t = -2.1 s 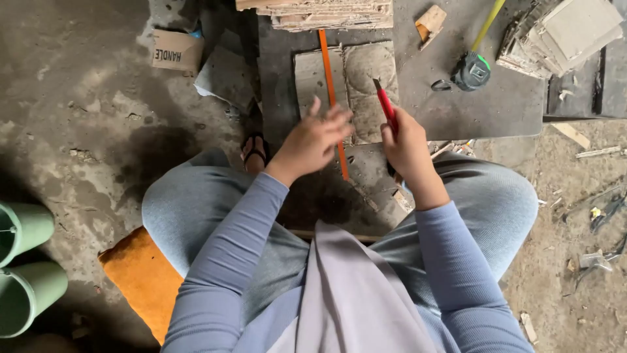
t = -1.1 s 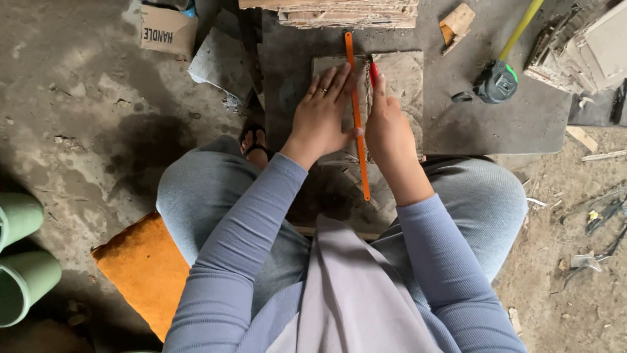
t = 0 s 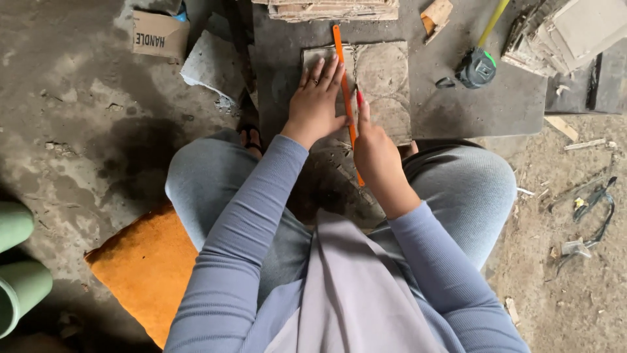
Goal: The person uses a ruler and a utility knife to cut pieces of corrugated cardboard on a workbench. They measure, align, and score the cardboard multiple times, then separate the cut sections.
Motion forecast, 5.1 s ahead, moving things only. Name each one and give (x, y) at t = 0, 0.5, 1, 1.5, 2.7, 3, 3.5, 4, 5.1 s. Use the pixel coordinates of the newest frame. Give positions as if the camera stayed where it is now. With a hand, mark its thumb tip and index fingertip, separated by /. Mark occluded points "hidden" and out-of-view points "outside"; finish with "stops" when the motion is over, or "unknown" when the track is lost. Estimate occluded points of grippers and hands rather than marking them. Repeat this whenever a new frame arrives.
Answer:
orange hacksaw blade ruler: (349, 106) (349, 104) (350, 106) (338, 98) stops
red utility knife: (361, 100) (364, 141) (411, 141) (375, 95) (360, 114) (368, 142) (368, 146) (370, 145) (363, 131)
cardboard piece with circle marks: (382, 93) (382, 93) (383, 95) (377, 78) stops
right hand: (368, 143)/(367, 102) (370, 180)/(371, 148) (406, 165)/(403, 168) (386, 124)/(373, 84) (374, 150)/(364, 116) (376, 183)/(374, 150) (372, 187)/(374, 153) (381, 190)/(377, 153) (377, 166)/(370, 131)

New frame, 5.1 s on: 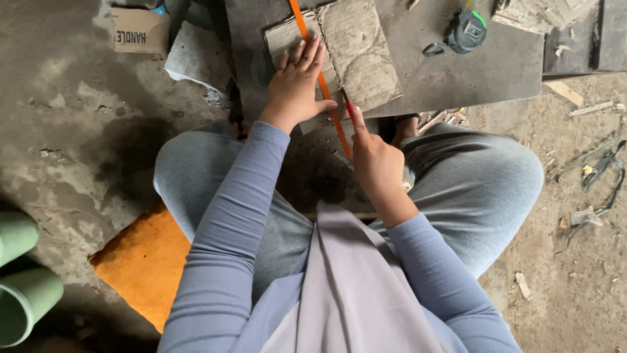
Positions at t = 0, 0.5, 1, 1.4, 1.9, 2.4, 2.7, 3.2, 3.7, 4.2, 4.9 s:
orange hacksaw blade ruler: (321, 78) (320, 78) (321, 76) (321, 76) (318, 76) (302, 78) (301, 79) (304, 93) (323, 106) (323, 90) (312, 101)
red utility knife: (350, 109) (352, 112) (364, 139) (388, 106) (372, 64) (369, 49) (347, 89) (344, 95) (374, 63) (385, 41) (358, 53)
cardboard piece with circle marks: (360, 54) (360, 54) (360, 54) (360, 54) (360, 54) (389, 30) stops
plain corrugated cardboard piece: hidden hidden hidden hidden hidden (286, 68) (286, 68) (282, 86) (311, 80) (328, 77) (322, 86)
left hand: (338, 105)/(322, 42) (337, 103)/(322, 41) (338, 105)/(322, 40) (338, 104)/(321, 39) (334, 107)/(318, 42) (298, 121)/(301, 66) (319, 136)/(335, 117) (327, 142)/(331, 114) (324, 147)/(343, 137) (320, 143)/(343, 132) (319, 118)/(309, 65)
right hand: (368, 145)/(356, 108) (362, 145)/(357, 113) (375, 173)/(370, 140) (382, 138)/(400, 101) (369, 94)/(391, 52) (373, 74)/(377, 54) (335, 114)/(343, 118) (325, 132)/(334, 130) (369, 95)/(378, 87) (379, 67)/(381, 46) (363, 72)/(361, 51)

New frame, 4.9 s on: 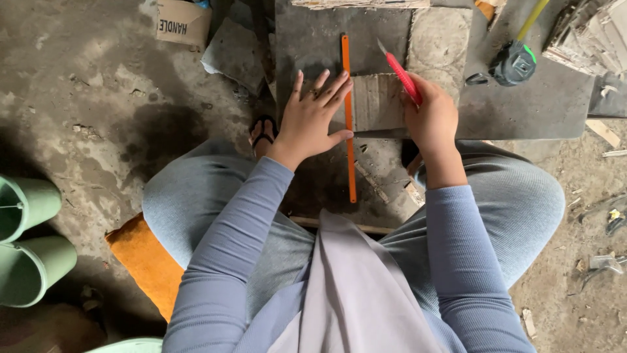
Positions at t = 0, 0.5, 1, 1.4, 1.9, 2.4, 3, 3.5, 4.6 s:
red utility knife: (402, 76) (420, 75) (373, 110) (360, 101) (355, 95) (354, 96) (358, 135) (361, 152) (356, 98)
left hand: (354, 136)/(351, 82) (356, 134)/(350, 79) (359, 138)/(350, 76) (360, 137)/(349, 75) (356, 133)/(348, 77) (354, 135)/(348, 76) (358, 136)/(347, 76) (355, 137)/(348, 77) (346, 113)/(347, 76)
right hand: (403, 95)/(405, 74) (412, 90)/(413, 84) (367, 135)/(384, 103) (359, 136)/(364, 99) (357, 139)/(360, 98) (356, 138)/(360, 98) (363, 177)/(364, 137) (368, 196)/(368, 157) (358, 133)/(361, 96)

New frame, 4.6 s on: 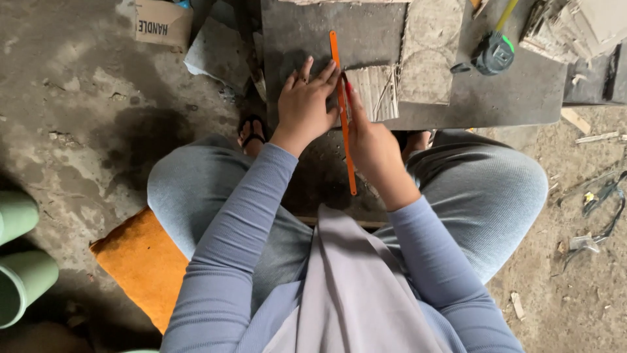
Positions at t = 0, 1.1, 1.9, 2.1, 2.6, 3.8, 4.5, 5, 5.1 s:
red utility knife: (349, 89) (352, 90) (349, 96) (350, 103) (350, 115) (350, 109) (405, 122) (388, 56) (379, 52)
left hand: (339, 106)/(338, 69) (339, 115)/(338, 74) (339, 107)/(341, 69) (340, 107)/(340, 70) (340, 105)/(340, 69) (337, 114)/(338, 76) (342, 113)/(339, 76) (343, 118)/(339, 72) (341, 119)/(338, 74)
right hand: (352, 124)/(354, 87) (356, 119)/(356, 88) (350, 138)/(354, 102) (349, 146)/(355, 107) (357, 164)/(355, 121) (353, 154)/(354, 114) (392, 149)/(400, 122) (373, 79)/(384, 69) (368, 75)/(375, 64)

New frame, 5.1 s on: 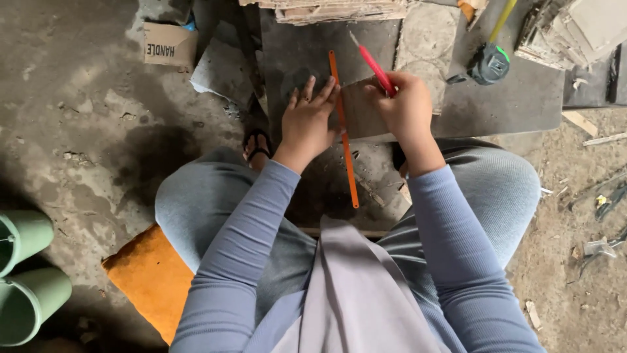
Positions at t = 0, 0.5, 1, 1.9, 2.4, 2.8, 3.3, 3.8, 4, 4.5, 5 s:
orange hacksaw blade ruler: (344, 129) (344, 129) (342, 130) (244, 122) (286, 119) (431, 136) (438, 115) (436, 111) (436, 107) (435, 103) (384, 123)
red utility knife: (375, 68) (430, 104) (487, 94) (311, 102) (386, 87) outside outside outside outside outside (422, 78)
plain corrugated cardboard piece: (319, 114) (319, 114) (319, 114) (344, 113) (362, 113) (586, 58) outside (590, 10) (571, 9) (564, 8) (564, 8)
small square cardboard piece: (366, 108) (387, 125) (422, 114) (387, 112) (366, 110) (596, 43) outside (601, 3) (581, 3) (568, 3) (568, 3)
left hand: (341, 132)/(337, 90) (343, 132)/(336, 89) (333, 168)/(371, 151) (273, 150)/(282, 133) (307, 166)/(331, 158) (443, 178)/(451, 184) (437, 144)/(460, 150) (442, 139)/(458, 141) (443, 139)/(458, 137) (445, 137)/(457, 134) (399, 155)/(407, 150)
right hand: (366, 89)/(372, 79) (405, 117)/(411, 116) (460, 113)/(455, 114) (318, 141)/(311, 78) (379, 110)/(384, 85) (626, 63)/outside outside (600, 1)/(604, 31) (580, 3)/(593, 34) outside (406, 103)/(437, 96)

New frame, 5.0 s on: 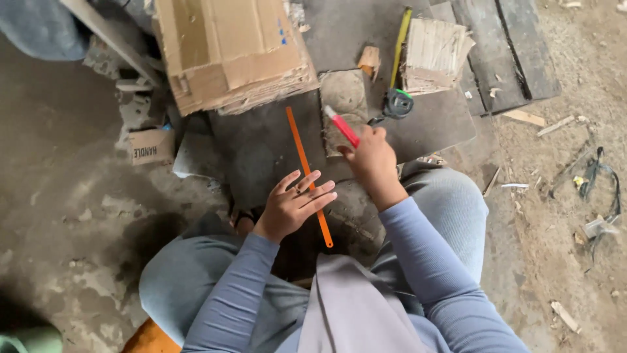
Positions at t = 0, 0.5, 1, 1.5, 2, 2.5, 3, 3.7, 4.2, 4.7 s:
orange hacksaw blade ruler: (309, 177) (262, 213) (250, 194) (270, 182) (298, 176) stops
red utility knife: (345, 129) (364, 118) (362, 140) (351, 117) (332, 119) (326, 153) (328, 173) (319, 183) (323, 169) (319, 182)
cardboard piece with circle marks: (345, 110) (345, 112) (329, 151) (310, 145) (295, 156) stops
left hand: (328, 200)/(334, 194) (283, 234)/(290, 226) (280, 216)/(283, 217) (287, 207)/(306, 213) (311, 201)/(320, 196) (323, 210)/(325, 192) (297, 177)/(283, 151) (297, 178)/(285, 152) (299, 180)/(303, 161) (309, 180)/(288, 147)
right hand: (339, 152)/(363, 140) (352, 144)/(373, 131) (364, 147)/(361, 139) (340, 137)/(342, 120) (332, 129)/(334, 127) (334, 167)/(341, 157) (330, 194)/(344, 186) (332, 205)/(333, 193) (322, 201)/(325, 193) (321, 204)/(324, 202)

